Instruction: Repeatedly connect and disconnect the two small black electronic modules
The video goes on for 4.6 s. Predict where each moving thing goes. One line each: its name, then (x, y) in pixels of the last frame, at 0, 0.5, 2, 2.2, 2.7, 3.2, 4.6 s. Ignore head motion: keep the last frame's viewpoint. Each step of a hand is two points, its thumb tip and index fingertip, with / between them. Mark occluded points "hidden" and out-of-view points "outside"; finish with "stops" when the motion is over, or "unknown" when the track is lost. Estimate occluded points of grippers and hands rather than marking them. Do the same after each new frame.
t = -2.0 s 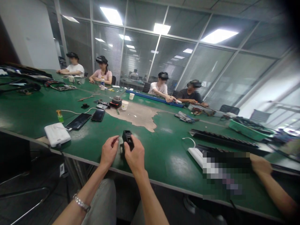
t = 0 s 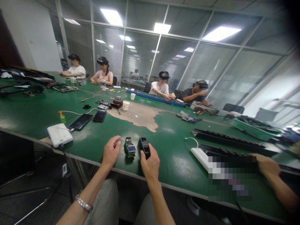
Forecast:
black plastic module casing: (144, 148) (141, 141) (127, 146) (128, 147) (128, 147) (131, 146) (130, 145)
left hand: (120, 142)/(121, 137) (120, 141)/(121, 136) (106, 122)/(100, 116) (119, 131)/(115, 124) (104, 123)/(100, 118) (103, 121)/(96, 113) (120, 143)/(120, 133)
right hand: (144, 151)/(149, 143) (141, 146)/(146, 138) (126, 153)/(132, 143) (127, 153)/(133, 143) (128, 154)/(133, 144) (131, 151)/(139, 142) (130, 148)/(136, 140)

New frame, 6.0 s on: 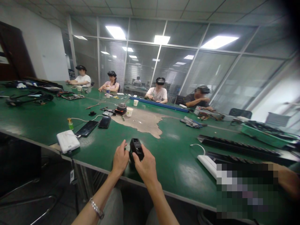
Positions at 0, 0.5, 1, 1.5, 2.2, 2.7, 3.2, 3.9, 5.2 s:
black plastic module casing: (136, 149) (134, 154) (137, 149) (149, 153) (144, 148) (136, 151) (134, 153) (136, 153) (149, 150)
right hand: (136, 153)/(140, 144) (135, 159)/(139, 148) (137, 153)/(141, 144) (149, 158)/(154, 150) (145, 153)/(150, 144) (136, 156)/(140, 145) (135, 159)/(139, 149) (136, 157)/(142, 148) (149, 155)/(155, 147)

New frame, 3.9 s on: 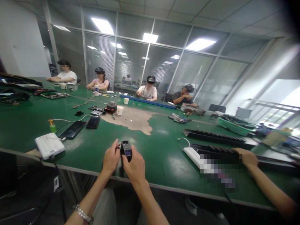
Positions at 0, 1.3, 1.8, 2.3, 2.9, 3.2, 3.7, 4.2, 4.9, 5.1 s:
black plastic module casing: (126, 151) (139, 147) (126, 149) (125, 152) (126, 152) (126, 151) (130, 145) (142, 153) (127, 147) (126, 149)
right hand: (126, 156)/(133, 145) (139, 152)/(145, 144) (127, 151)/(132, 143) (125, 158)/(130, 148) (125, 156)/(132, 148) (126, 155)/(134, 146) (130, 148)/(136, 141) (140, 157)/(148, 149) (127, 151)/(132, 141) (126, 153)/(130, 143)

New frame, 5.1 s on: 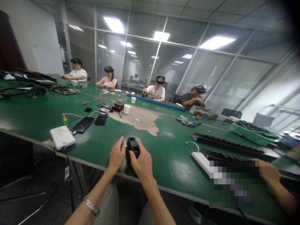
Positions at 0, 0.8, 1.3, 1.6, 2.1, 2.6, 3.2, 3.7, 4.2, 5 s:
black plastic module casing: (133, 148) (133, 147) (137, 141) (149, 146) (149, 149) (135, 144) (133, 148) (134, 145) (149, 150) (132, 145)
right hand: (133, 152)/(138, 142) (133, 153)/(138, 143) (137, 145)/(143, 137) (149, 151)/(154, 144) (148, 153)/(154, 146) (134, 147)/(136, 142) (133, 150)/(137, 145) (134, 149)/(137, 144) (150, 153)/(155, 148) (133, 146)/(137, 139)

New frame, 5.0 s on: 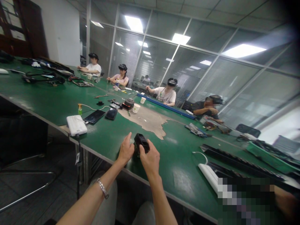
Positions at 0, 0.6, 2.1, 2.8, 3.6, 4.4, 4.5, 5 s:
black plastic module casing: (142, 144) (139, 147) (157, 146) (139, 147) (151, 141) (159, 150) (156, 145) (141, 147)
right hand: (142, 145)/(147, 139) (140, 150)/(145, 144) (157, 150)/(161, 144) (139, 153)/(144, 143) (153, 143)/(157, 138) (158, 153)/(163, 148) (157, 148)/(161, 143) (142, 152)/(144, 144)

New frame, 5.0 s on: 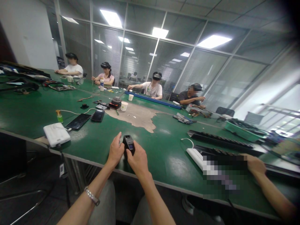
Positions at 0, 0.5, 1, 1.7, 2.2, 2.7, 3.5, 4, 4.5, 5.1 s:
black plastic module casing: (129, 145) (128, 144) (139, 137) (147, 146) (131, 142) (130, 145) (146, 142) (146, 146) (135, 141) (131, 143)
right hand: (130, 150)/(132, 141) (130, 149)/(131, 141) (142, 139)/(145, 133) (148, 151)/(152, 143) (132, 146)/(135, 137) (131, 149)/(136, 140) (148, 145)/(151, 140) (145, 150)/(149, 142) (136, 144)/(138, 137) (133, 147)/(134, 139)

